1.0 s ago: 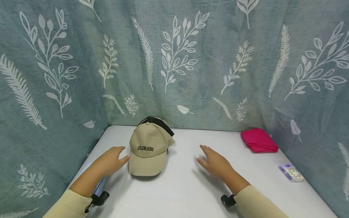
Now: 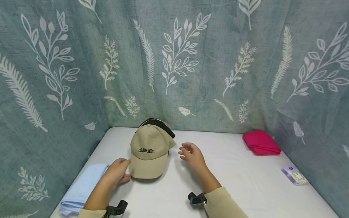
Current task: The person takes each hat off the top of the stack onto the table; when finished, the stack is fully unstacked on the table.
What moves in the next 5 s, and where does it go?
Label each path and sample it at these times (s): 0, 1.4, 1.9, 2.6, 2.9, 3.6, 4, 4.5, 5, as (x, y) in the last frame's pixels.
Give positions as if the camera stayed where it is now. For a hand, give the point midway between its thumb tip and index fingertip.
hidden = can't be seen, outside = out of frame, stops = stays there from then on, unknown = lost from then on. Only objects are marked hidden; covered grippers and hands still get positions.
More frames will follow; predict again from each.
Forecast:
khaki Colorado cap: (149, 151) (150, 152) (154, 153) (165, 155) (170, 154) (185, 153) (191, 150) stops
left hand: (134, 158) (141, 163) (144, 163) (155, 164) (160, 164) (174, 162) (180, 158) (183, 158) (185, 159)
right hand: (186, 145) (175, 144) (179, 145) (189, 147) (195, 147) (208, 147) (214, 145) stops

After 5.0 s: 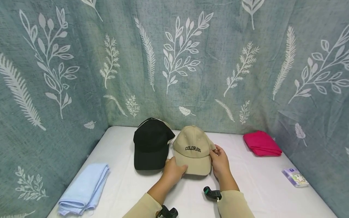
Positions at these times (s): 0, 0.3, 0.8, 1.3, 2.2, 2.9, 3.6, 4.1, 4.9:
left hand: (185, 160) (185, 160) (183, 160) (184, 161) (182, 163) (170, 160) (152, 157) (142, 156) (143, 155)
right hand: (215, 146) (214, 146) (212, 147) (211, 147) (208, 146) (194, 147) (181, 145) (175, 142) (172, 143)

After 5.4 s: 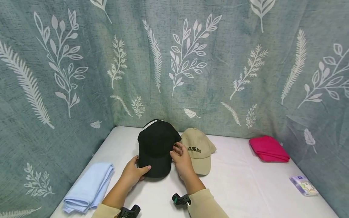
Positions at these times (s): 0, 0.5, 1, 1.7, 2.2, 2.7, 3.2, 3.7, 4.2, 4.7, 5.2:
plain black cap: (156, 148) (160, 149) (166, 152) (182, 155) (195, 154) (209, 156) (222, 156) (230, 160) (232, 161) (232, 160) (232, 158)
left hand: (149, 159) (152, 161) (158, 163) (173, 165) (186, 164) (199, 164) (209, 163) (217, 166) (222, 171) stops
right hand: (178, 145) (184, 143) (190, 146) (205, 148) (219, 150) (233, 151) (244, 152) (251, 155) (255, 158) (252, 160) (249, 160)

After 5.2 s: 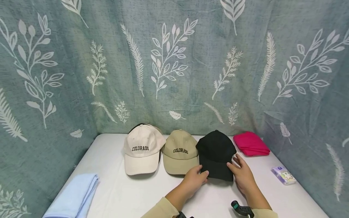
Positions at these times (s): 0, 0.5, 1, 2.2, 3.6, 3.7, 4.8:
left hand: (208, 166) (207, 167) (203, 167) (190, 169) (149, 164) (147, 164) (126, 164)
right hand: (233, 156) (233, 157) (236, 158) (224, 154) (188, 150) (187, 150) (171, 145)

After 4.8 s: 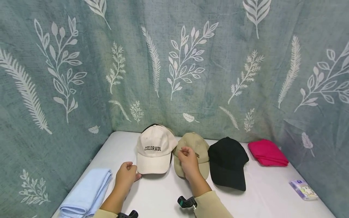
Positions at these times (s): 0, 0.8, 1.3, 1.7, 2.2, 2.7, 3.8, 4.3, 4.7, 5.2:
cream Colorado cap: (154, 149) (154, 149) (155, 150) (153, 152) (152, 154) (154, 156) (167, 158) (175, 160) (181, 163) (189, 167)
left hand: (139, 163) (143, 163) (144, 162) (142, 163) (141, 162) (144, 162) (156, 164) (164, 167) (169, 170) (176, 174)
right hand: (184, 148) (176, 149) (176, 149) (176, 150) (176, 151) (177, 151) (192, 150) (200, 153) (205, 156) (213, 159)

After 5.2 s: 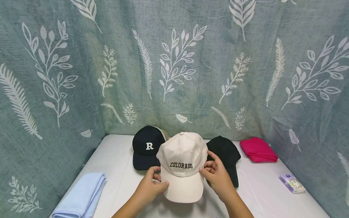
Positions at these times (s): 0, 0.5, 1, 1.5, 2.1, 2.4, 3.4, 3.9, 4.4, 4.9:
cream Colorado cap: (183, 167) (198, 173) (218, 179) (228, 186) (235, 194) (237, 196) (238, 202) (233, 205) stops
left hand: (170, 174) (181, 179) (197, 186) (209, 196) (217, 204) (218, 202) (216, 213) (209, 202) (184, 187) (159, 173)
right hand: (206, 157) (220, 162) (239, 172) (251, 183) (257, 194) (258, 195) (259, 199) (262, 186) (229, 172) (200, 165)

